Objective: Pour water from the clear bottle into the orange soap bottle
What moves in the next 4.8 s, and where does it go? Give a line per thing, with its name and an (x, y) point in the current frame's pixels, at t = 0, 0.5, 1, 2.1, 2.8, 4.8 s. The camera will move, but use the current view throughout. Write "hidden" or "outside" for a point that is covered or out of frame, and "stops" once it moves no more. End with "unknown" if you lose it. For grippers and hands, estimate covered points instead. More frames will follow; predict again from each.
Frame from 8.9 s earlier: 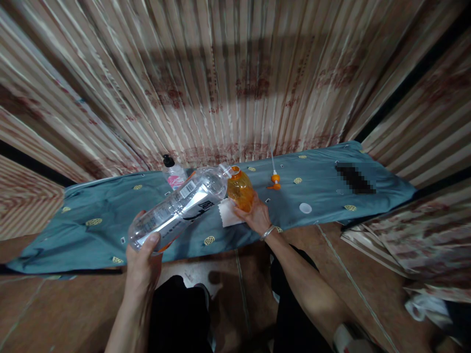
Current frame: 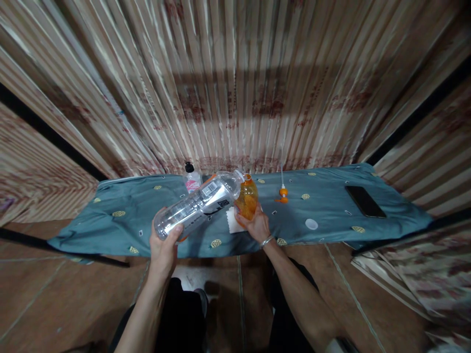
large clear plastic water bottle: (199, 206) (199, 208) hidden (195, 214) (194, 214) hidden

